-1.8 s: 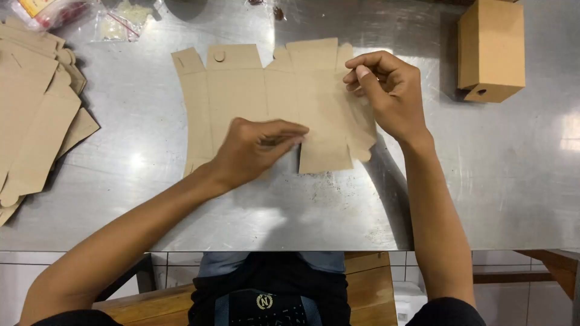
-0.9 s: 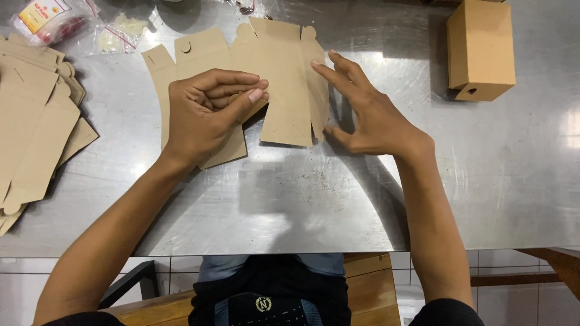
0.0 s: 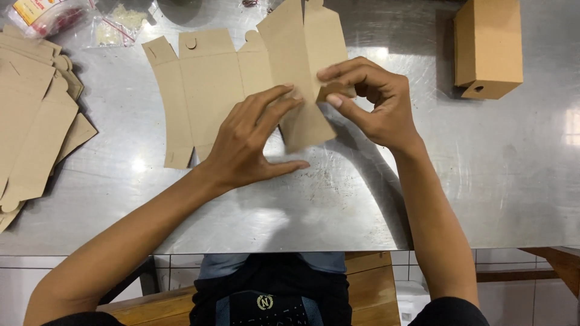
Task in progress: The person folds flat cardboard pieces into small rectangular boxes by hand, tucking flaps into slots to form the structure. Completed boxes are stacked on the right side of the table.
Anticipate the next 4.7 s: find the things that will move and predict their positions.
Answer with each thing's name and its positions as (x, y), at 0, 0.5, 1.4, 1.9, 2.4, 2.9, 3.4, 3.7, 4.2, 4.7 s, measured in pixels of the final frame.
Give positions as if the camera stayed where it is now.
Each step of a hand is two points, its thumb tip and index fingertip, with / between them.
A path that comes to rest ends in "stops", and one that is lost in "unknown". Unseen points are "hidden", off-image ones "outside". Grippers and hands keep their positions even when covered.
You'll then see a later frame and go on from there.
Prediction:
brown die-cut cardboard box blank: (254, 80) (252, 83) (255, 80) (258, 77) (260, 76) (256, 74) (257, 78) (258, 78) (264, 80) (272, 77)
left hand: (310, 163)/(299, 101) (299, 142)/(299, 95) (285, 124)/(295, 117) (282, 112)/(289, 106) (285, 116)/(291, 112) (279, 109)/(284, 104) (283, 112)/(287, 111) (286, 117)/(287, 112) (287, 125)/(287, 117) (284, 123)/(280, 99)
right hand: (328, 97)/(330, 91) (320, 93)/(318, 95) (314, 117)/(292, 113) (293, 113)/(306, 122) (291, 115)/(294, 111) (298, 107)/(296, 111) (310, 105)/(318, 107) (306, 109)/(313, 111) (315, 106)/(320, 112) (298, 119)/(306, 127)

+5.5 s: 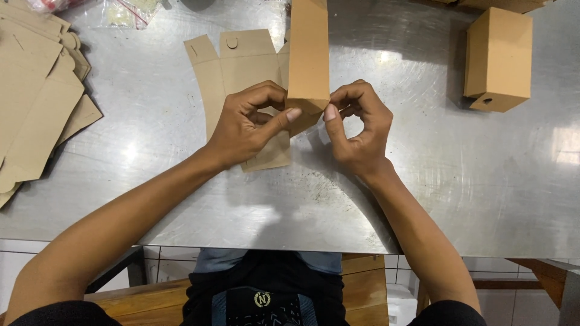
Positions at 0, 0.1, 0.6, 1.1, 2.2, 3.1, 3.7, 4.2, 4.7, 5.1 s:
brown die-cut cardboard box blank: (285, 71) (286, 70) (282, 72) (281, 68) (268, 64) stops
left hand: (296, 111)/(295, 110) (295, 111)/(293, 109) (296, 112)/(294, 112) (293, 102)/(287, 103) (284, 91)/(285, 89) (292, 101)/(292, 83) (291, 102)/(292, 84) (291, 103)/(294, 91) (287, 98)/(294, 86) (285, 96)/(295, 79)
right hand: (331, 103)/(333, 100) (328, 106)/(332, 100) (327, 104)/(330, 97) (313, 110)/(327, 92) (298, 117)/(323, 87) (302, 118)/(318, 80) (301, 118)/(315, 82) (302, 121)/(314, 86) (310, 113)/(311, 96) (312, 108)/(311, 80)

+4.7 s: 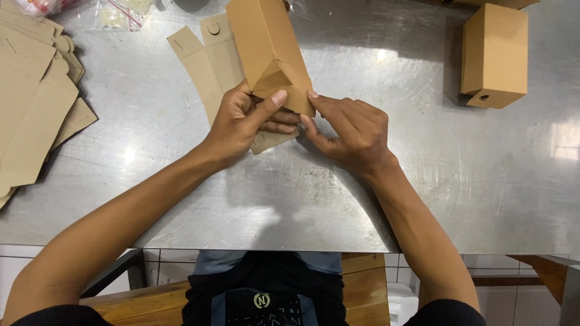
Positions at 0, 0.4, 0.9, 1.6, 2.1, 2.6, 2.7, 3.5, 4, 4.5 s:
left hand: (282, 98)/(289, 86) (280, 96)/(290, 79) (269, 86)/(284, 72) (282, 92)/(279, 75) (294, 113)/(295, 91) (292, 119)/(292, 101) (295, 121)/(296, 101) (295, 121)/(293, 95) (298, 118)/(298, 91) (294, 115)/(294, 90)
right hand: (307, 113)/(306, 95) (308, 108)/(306, 80) (320, 99)/(319, 78) (330, 101)/(322, 75) (314, 105)/(322, 99) (312, 106)/(319, 104) (313, 107)/(320, 106) (309, 101)/(316, 91) (309, 104)/(313, 98) (309, 107)/(311, 94)

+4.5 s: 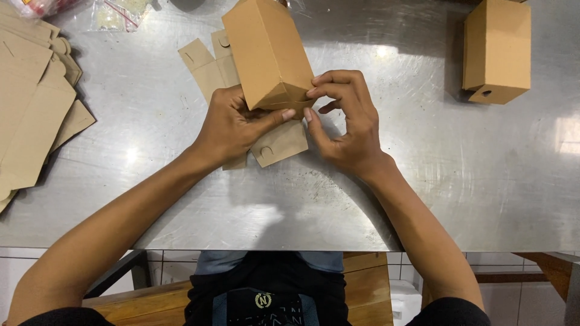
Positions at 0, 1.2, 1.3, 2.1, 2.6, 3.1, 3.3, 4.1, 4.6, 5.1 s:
brown die-cut cardboard box blank: (263, 71) (270, 68) (278, 68) (276, 72) (271, 73) (273, 73) (273, 73) (274, 72) (269, 70) (330, 104)
left hand: (293, 114)/(293, 89) (305, 150)/(306, 106) (305, 146)/(307, 103) (300, 127)/(296, 103) (305, 140)/(298, 102) (299, 132)/(296, 104) (304, 139)/(297, 105) (310, 151)/(300, 102) (309, 143)/(297, 94) (242, 75)/(219, 16)
right hand: (307, 106)/(310, 94) (309, 103)/(332, 62) (312, 103)/(339, 59) (312, 100)/(333, 58) (309, 104)/(330, 60) (310, 102)/(331, 61) (309, 103)/(331, 62) (314, 94)/(335, 52) (311, 101)/(334, 54) (370, 60)/(374, 88)

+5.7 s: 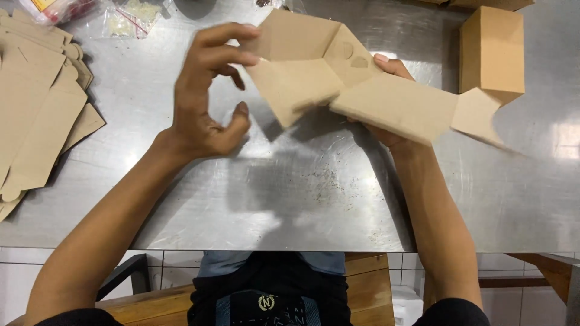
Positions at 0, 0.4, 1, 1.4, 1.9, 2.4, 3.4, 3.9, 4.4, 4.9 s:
brown die-cut cardboard box blank: (349, 83) (366, 123) (302, 87) (334, 89) (329, 92) (319, 100) (313, 100) (317, 103) stops
left hand: (237, 104)/(249, 60) (267, 126)/(291, 96) (260, 100)/(266, 91) (264, 108)/(271, 106) (291, 128)/(270, 136) (301, 146)/(297, 108) (296, 131)/(300, 130) (303, 139)/(299, 150) (304, 140)/(295, 148) (299, 138)/(299, 135)
right hand: (376, 57)/(350, 68) (380, 67)/(368, 71) (394, 75)/(400, 62) (335, 121)/(351, 121) (338, 122)/(340, 119) (326, 128)/(327, 129) (340, 118)/(335, 126) (335, 122)/(333, 127) (334, 125)/(330, 128) (335, 123)/(330, 122)

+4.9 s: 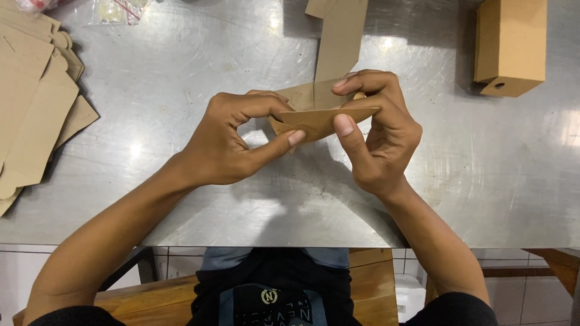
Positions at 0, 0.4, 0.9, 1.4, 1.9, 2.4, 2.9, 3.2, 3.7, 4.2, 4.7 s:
brown die-cut cardboard box blank: (321, 98) (318, 98) (322, 80) (292, 81) (287, 65) (290, 66) (286, 77) (287, 76) (283, 77) (269, 70) (247, 72)
left hand: (303, 133)/(303, 130) (309, 147)/(294, 146) (296, 126)/(282, 132) (299, 132)/(305, 100) (310, 128)/(309, 126) (310, 123)/(313, 116) (302, 115)/(296, 94) (300, 112)/(299, 89) (298, 112)/(294, 83) (282, 92)/(277, 58) (284, 121)/(284, 118)
right hand: (342, 117)/(337, 116) (333, 125)/(329, 114) (355, 103)/(399, 51) (345, 96)/(345, 88) (330, 113)/(328, 105) (326, 106)/(342, 96) (326, 108)/(340, 109) (320, 111)/(327, 101) (318, 104)/(321, 99) (327, 103)/(335, 79) (308, 123)/(322, 73)

